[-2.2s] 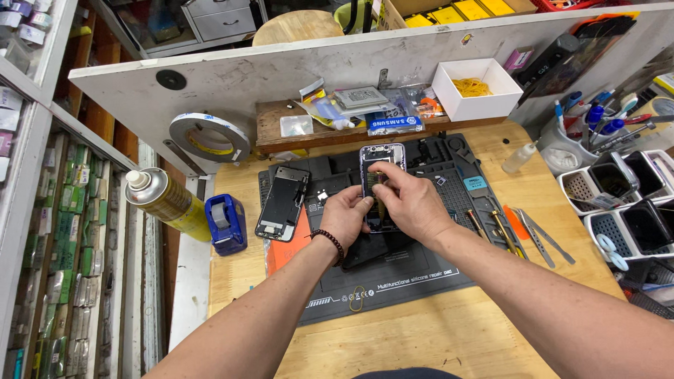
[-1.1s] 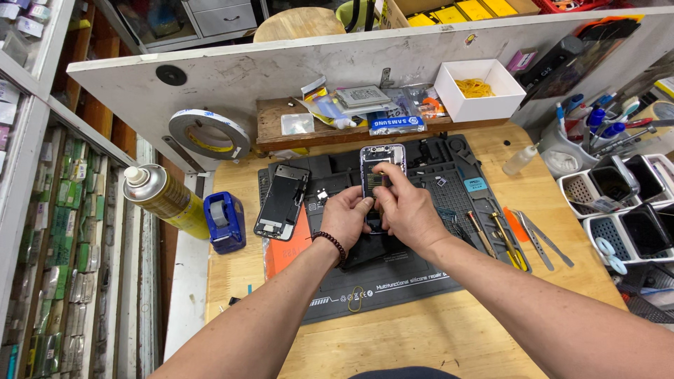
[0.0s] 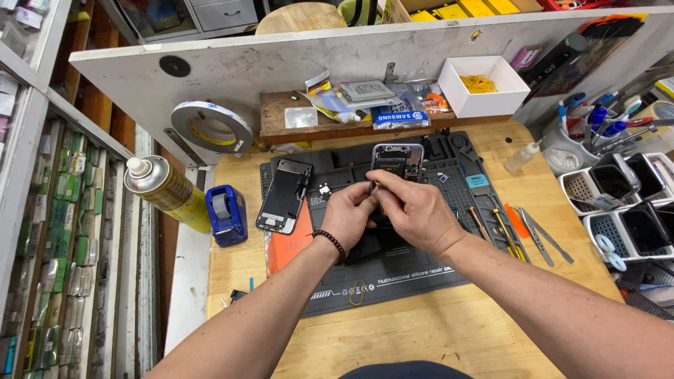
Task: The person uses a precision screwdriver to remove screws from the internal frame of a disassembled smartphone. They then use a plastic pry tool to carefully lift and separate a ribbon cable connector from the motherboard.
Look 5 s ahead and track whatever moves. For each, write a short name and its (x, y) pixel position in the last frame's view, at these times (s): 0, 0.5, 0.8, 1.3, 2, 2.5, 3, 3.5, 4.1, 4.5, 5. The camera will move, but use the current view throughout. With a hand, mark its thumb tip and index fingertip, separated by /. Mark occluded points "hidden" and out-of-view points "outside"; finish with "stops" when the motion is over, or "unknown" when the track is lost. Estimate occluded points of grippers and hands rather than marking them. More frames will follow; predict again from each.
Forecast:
gold precision screwdriver: (377, 193) (380, 191) (383, 191) (385, 191) (392, 190) (387, 190) (392, 193) (403, 193) (505, 224) (472, 235) (472, 235)
copper precision screwdriver with red cap: (480, 225) (480, 225) (480, 225) (480, 225) (480, 225) (480, 225) (480, 225) (480, 225) (480, 225) (493, 236) (488, 194)
right hand: (377, 193)/(371, 172) (381, 191)/(377, 170) (379, 190)/(380, 169) (382, 186)/(380, 167) (388, 185)/(386, 166) (384, 188)/(381, 168) (389, 191)/(388, 168) (401, 190)/(401, 164) (499, 210)/(505, 205) (480, 227)/(487, 224) (480, 189)/(488, 190)

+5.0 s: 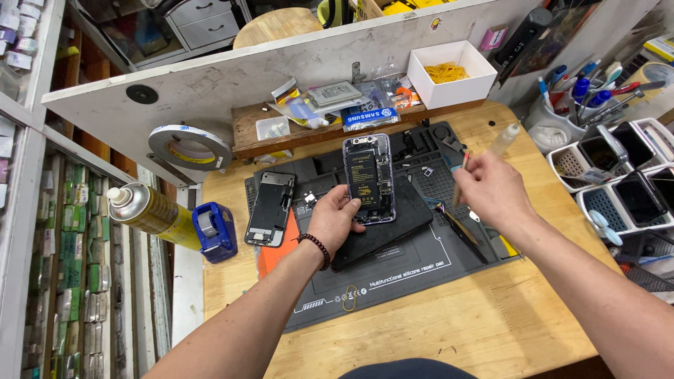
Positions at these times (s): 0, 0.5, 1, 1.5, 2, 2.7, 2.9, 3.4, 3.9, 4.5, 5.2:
copper precision screwdriver with red cap: (460, 179) (362, 186) (358, 186) (359, 186) (360, 186) (362, 186) (362, 186) (363, 187) (364, 185) (365, 186) (358, 188)
right hand: (458, 175)/(467, 174) (367, 177)/(369, 150) (364, 182)/(365, 153) (364, 183)/(364, 154) (366, 182)/(363, 156) (368, 181)/(367, 154) (369, 181)/(368, 154) (368, 181)/(367, 155) (369, 180)/(368, 154) (369, 181)/(369, 155) (359, 185)/(357, 155)

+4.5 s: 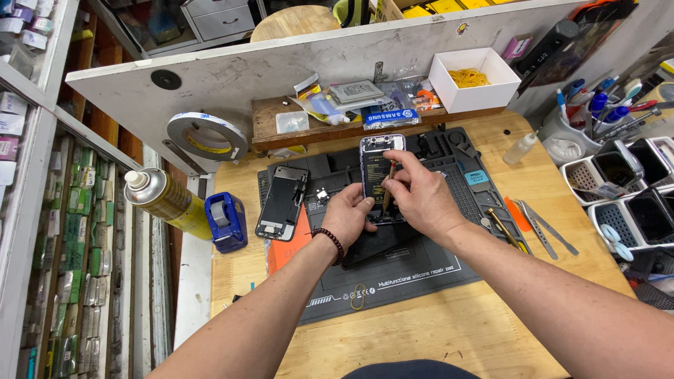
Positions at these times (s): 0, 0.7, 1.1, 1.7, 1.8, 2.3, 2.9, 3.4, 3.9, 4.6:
opened smartphone body with battery: (383, 179) (384, 179) (384, 179) (384, 179) (384, 179) (383, 179) (384, 179) (384, 181) (382, 186) (391, 204)
copper precision screwdriver with red cap: (389, 187) (382, 189) (383, 189) (378, 189) (379, 188) (374, 189) (378, 189) (428, 169) (516, 231) (498, 236)
left hand: (372, 198)/(378, 190) (373, 198)/(378, 189) (372, 197)/(377, 189) (372, 197)/(377, 189) (372, 198)/(377, 190) (372, 198)/(377, 190) (372, 198)/(378, 189) (371, 198)/(379, 193) (371, 198)/(377, 196) (376, 216)/(374, 209)
right hand: (387, 182)/(388, 156) (377, 186)/(376, 156) (380, 181)/(377, 158) (374, 177)/(369, 158) (373, 178)/(371, 159) (368, 181)/(362, 160) (374, 176)/(370, 157) (429, 159)/(438, 127) (507, 227)/(508, 204) (488, 230)/(488, 210)

